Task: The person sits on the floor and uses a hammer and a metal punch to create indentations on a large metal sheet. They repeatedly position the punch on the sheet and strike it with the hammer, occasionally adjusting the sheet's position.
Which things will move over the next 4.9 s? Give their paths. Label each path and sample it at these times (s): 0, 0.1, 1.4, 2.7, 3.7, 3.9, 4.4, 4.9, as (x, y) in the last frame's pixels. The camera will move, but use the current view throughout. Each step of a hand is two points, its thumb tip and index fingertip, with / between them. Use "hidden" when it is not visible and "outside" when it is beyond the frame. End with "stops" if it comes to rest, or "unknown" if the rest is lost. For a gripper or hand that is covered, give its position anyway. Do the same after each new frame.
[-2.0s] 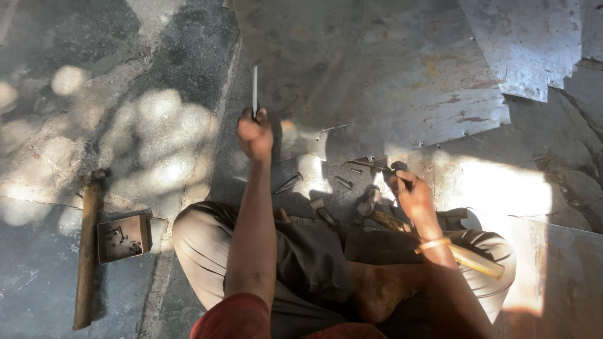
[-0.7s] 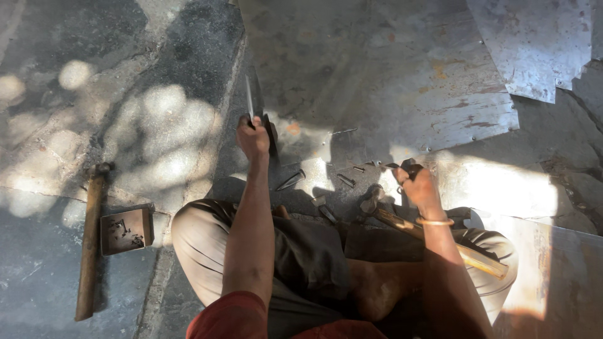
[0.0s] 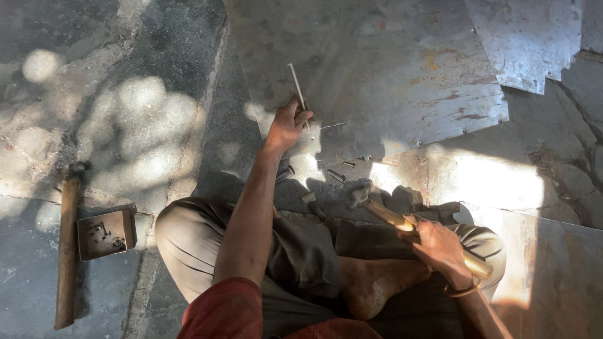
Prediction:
ball-peen hammer with wooden handle: (405, 226) (394, 206) (398, 221) (398, 221) (395, 180) (532, 139) (412, 94) (404, 186)
long thin metal punch: (299, 92) (310, 96) (255, 98) (240, 107) (307, 103) (322, 110) (323, 109) (313, 110)
flat steel anvil plate with hole: hidden hidden (363, 157) (329, 144) (347, 150) stops
left hand: (310, 111)/(310, 110) (316, 114)/(314, 118) (257, 113)/(252, 114) (260, 121)/(255, 124) (316, 120)/(313, 121) (326, 124)/(319, 127) (322, 121)/(316, 121) (310, 125)/(312, 127)
right hand: (401, 235)/(414, 232) (401, 225)/(406, 216) (389, 165)/(382, 168) (377, 136)/(375, 143) (404, 211)/(400, 197) (422, 173)/(420, 141) (402, 139)/(405, 117) (400, 208)/(397, 199)

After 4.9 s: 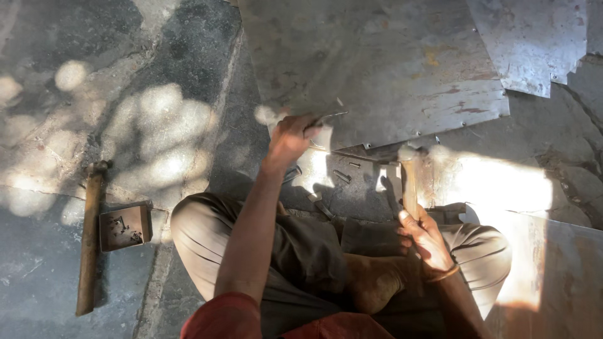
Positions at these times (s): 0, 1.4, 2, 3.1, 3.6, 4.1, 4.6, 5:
ball-peen hammer with wooden handle: (410, 193) (400, 83) (323, 117) (332, 116) (318, 110) (329, 129) (387, 182) (424, 110)
long thin metal punch: (320, 119) (308, 162) stops
large tarnished metal sheet: (369, 61) (369, 61) (369, 61) (369, 61) (369, 61) (369, 61) (351, 58) (333, 63)
left hand: (317, 133)/(319, 135) (314, 125)/(275, 106) (315, 127)/(277, 105) (313, 128)/(275, 104) (316, 125)/(277, 105) (302, 115)/(261, 102) (264, 109)/(262, 113) (275, 124)/(276, 131)
right hand: (405, 215)/(402, 206) (369, 135)/(377, 113) (331, 138)/(333, 128) (335, 139)/(340, 129) (330, 133)/(334, 126) (337, 149)/(343, 133) (379, 201)/(378, 202) (376, 162)/(383, 146)

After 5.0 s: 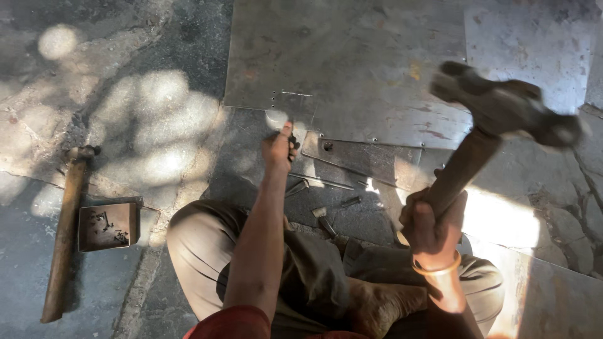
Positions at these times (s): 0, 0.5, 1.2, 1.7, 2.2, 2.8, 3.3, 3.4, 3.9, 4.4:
ball-peen hammer with wooden handle: (471, 155) (357, 155) (419, 162) (519, 185) (416, 173) (477, 203) (400, 155) (392, 156) (395, 157) (400, 140)
large tarnished metal sheet: (349, 61) (353, 65) (347, 67) (342, 68) (332, 59) (293, 24) (298, 27) stops
left hand: (282, 125)/(283, 133) (297, 124)/(299, 131) (294, 126)/(294, 129) (280, 113)/(274, 120) (266, 125)/(258, 126) (202, 42)/(204, 51) (342, 129)/(348, 122) (341, 123)/(347, 116) (337, 127)/(338, 122) (337, 125)/(342, 119)
right hand: (408, 202)/(415, 183) (355, 184)/(367, 169) (398, 196)/(406, 191) (465, 216)/(478, 205) (413, 194)/(425, 195) (452, 239)/(452, 234) (394, 184)/(405, 172) (390, 186)/(398, 180) (388, 187)/(392, 177) (395, 168)/(403, 161)

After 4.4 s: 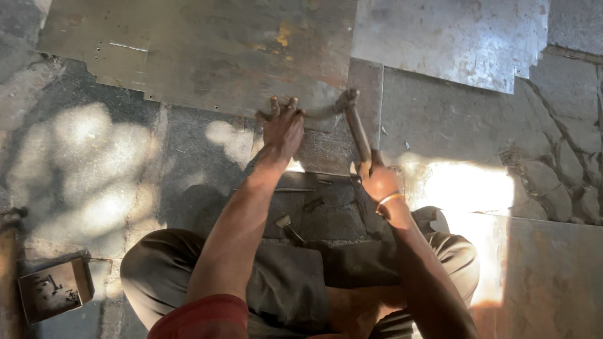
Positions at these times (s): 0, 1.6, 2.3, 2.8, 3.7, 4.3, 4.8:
ball-peen hammer with wooden handle: (358, 132) hidden (392, 310) (392, 310) (374, 281) (395, 171) (360, 163)
large tarnished metal sheet: (207, 49) hidden (262, 5) outside (403, 60) (381, 68) (381, 71)
left hand: (297, 126)/(302, 118) (114, 214)/(100, 198) (264, 125)/(260, 134) (239, 131)/(242, 144) (237, 119)/(243, 131) (281, 131)/(279, 136) (279, 131)/(265, 124)
right hand: (363, 158)/(370, 150) (60, 243)/(71, 209) (381, 116)/(388, 116) (395, 68)/(408, 92) (350, 255)/(362, 215) (368, 184)/(365, 190) (363, 189)/(366, 179)

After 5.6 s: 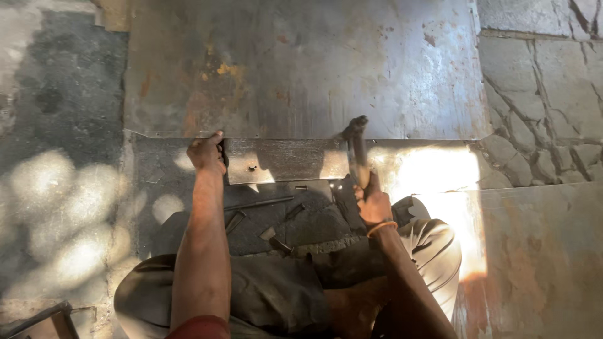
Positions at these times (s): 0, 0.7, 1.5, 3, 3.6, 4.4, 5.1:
ball-peen hammer with wooden handle: (359, 158) (407, 167) (321, 163) (367, 187) (350, 134) (344, 141) (338, 67)
large tarnished metal sheet: (306, 61) (263, 36) (169, 49) (202, 56) (219, 80) (208, 86) (189, 59)
left hand: (215, 127)/(210, 131) (138, 90)/(137, 100) (126, 116)/(126, 127) (178, 111)/(179, 115) (259, 132)/(265, 122) (271, 138)/(273, 125) (282, 146)/(290, 130)
right hand: (355, 182)/(360, 174) (384, 187)/(396, 178) (334, 197)/(336, 185) (372, 223)/(370, 213) (348, 175)/(357, 160) (349, 167)/(359, 165) (345, 109)/(352, 104)

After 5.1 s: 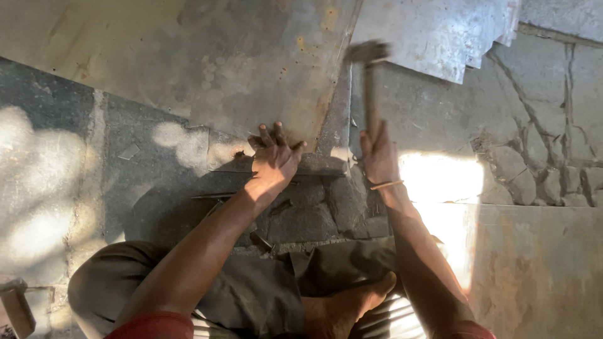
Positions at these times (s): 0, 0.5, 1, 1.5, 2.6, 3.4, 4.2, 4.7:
ball-peen hammer with wooden handle: (371, 94) (366, 221) (363, 233) (363, 233) (283, 150) (349, 170) (372, 225) (392, 188)
large tarnished metal sheet: (207, 52) outside outside (291, 7) (268, 45) (243, 61) (260, 48) (248, 38)
left hand: (292, 161)/(303, 145) (248, 126)/(233, 98) (219, 103)/(217, 115) (165, 99)/(188, 108) (230, 124)/(229, 125) (260, 137)/(261, 135) (197, 111)/(193, 125) (256, 133)/(243, 143)
right hand: (368, 137)/(375, 131) (371, 206)/(372, 193) (360, 74)/(357, 80) (318, 155)/(314, 162) (293, 181)/(302, 153) (333, 194)/(344, 177) (363, 252)/(363, 248) (381, 224)/(392, 201)

